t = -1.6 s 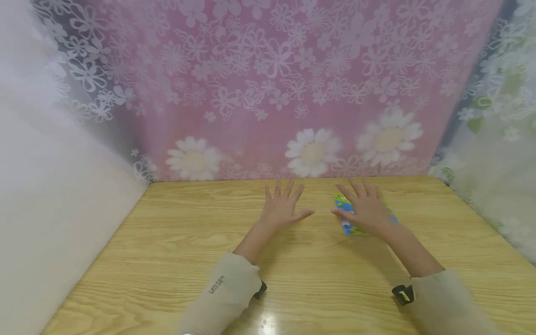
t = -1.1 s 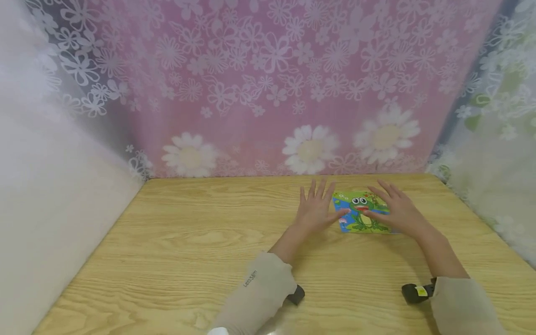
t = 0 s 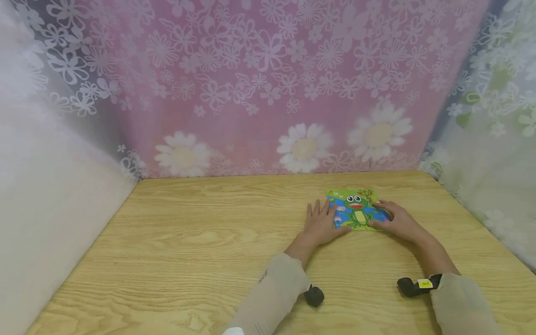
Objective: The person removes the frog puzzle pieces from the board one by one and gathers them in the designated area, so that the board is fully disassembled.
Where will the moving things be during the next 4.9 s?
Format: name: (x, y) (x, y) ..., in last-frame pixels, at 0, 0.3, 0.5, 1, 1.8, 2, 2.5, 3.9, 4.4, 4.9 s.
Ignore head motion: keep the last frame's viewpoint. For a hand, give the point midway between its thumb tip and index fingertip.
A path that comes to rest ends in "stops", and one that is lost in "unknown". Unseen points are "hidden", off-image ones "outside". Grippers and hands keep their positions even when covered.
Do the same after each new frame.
frog puzzle board: (358, 210) (357, 210) (352, 211) (338, 212) (313, 219) (307, 221) (292, 227) (266, 245) stops
green and blue corner puzzle piece: (337, 196) (335, 196) (331, 198) (317, 199) (293, 204) (288, 206) (273, 212) (248, 226) stops
frog eyes puzzle piece: (353, 197) (352, 198) (348, 198) (334, 200) (310, 206) (305, 207) (290, 214) (266, 227) stops
fruit tree puzzle piece: (368, 195) (366, 195) (362, 196) (348, 197) (324, 202) (319, 204) (305, 210) (281, 225) stops
blue lotus puzzle piece: (340, 208) (338, 209) (335, 210) (320, 212) (295, 218) (289, 219) (273, 227) (248, 244) stops
right hand: (376, 212) (374, 213) (371, 214) (357, 216) (333, 223) (328, 225) (313, 233) (290, 252) (284, 248) (259, 230)

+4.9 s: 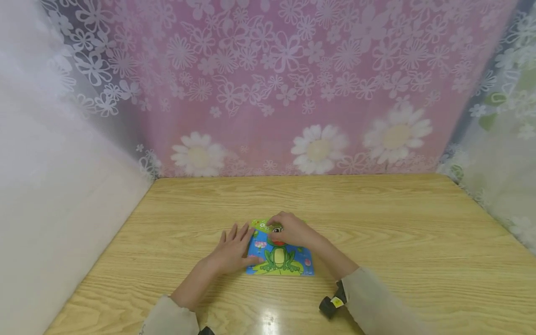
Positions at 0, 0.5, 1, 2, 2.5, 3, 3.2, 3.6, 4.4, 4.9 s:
green and blue corner puzzle piece: (261, 227) (261, 227) (262, 228) (262, 228) (262, 227) (265, 225) (272, 224) (293, 220) (319, 226) (321, 228)
right hand: (273, 231) (269, 227) (268, 227) (270, 228) (270, 229) (272, 226) (278, 223) (298, 220) (326, 224) (327, 225)

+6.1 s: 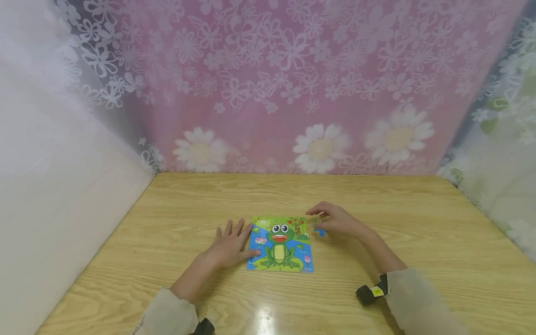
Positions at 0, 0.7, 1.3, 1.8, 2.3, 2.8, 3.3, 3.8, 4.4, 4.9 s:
right hand: (315, 219) (285, 224) (285, 224) (284, 225) (284, 226) (283, 226) (283, 226) (283, 225) (284, 225) (292, 221)

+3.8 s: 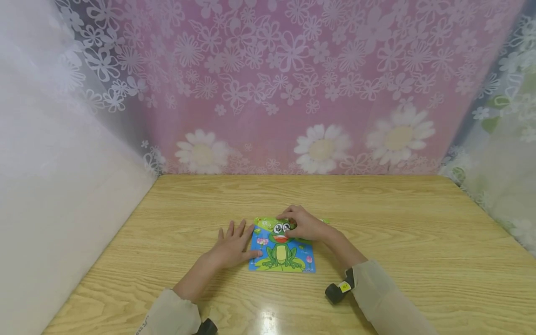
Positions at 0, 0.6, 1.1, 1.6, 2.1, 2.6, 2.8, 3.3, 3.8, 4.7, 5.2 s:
frog eyes puzzle piece: (282, 226) (283, 225) (290, 222) (316, 221) (340, 222) (345, 226) stops
right hand: (285, 226) (285, 225) (294, 222) (321, 219) (345, 221) (350, 225) (349, 225) (349, 226) (342, 223) (301, 227) (301, 225)

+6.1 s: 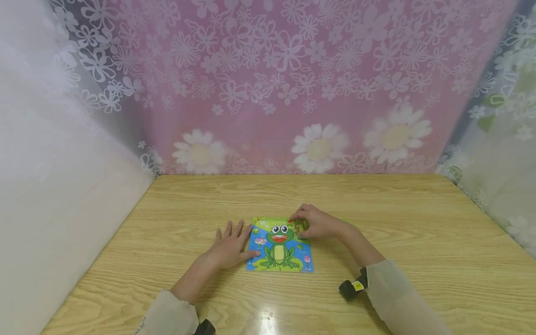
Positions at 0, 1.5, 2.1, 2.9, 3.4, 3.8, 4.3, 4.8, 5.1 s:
fruit tree puzzle piece: (300, 225) (320, 221) (353, 218) (366, 225) stops
right hand: (299, 228) (325, 219) (355, 218) (371, 223) (369, 226) (368, 225) (359, 217) (323, 221) (303, 226)

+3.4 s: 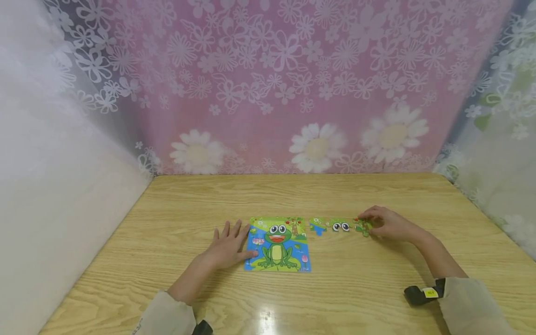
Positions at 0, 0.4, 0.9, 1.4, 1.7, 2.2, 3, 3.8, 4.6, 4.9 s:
right hand: (367, 225) (366, 224) (356, 216) (321, 221) (300, 225) (274, 233) (269, 241) (270, 240) stops

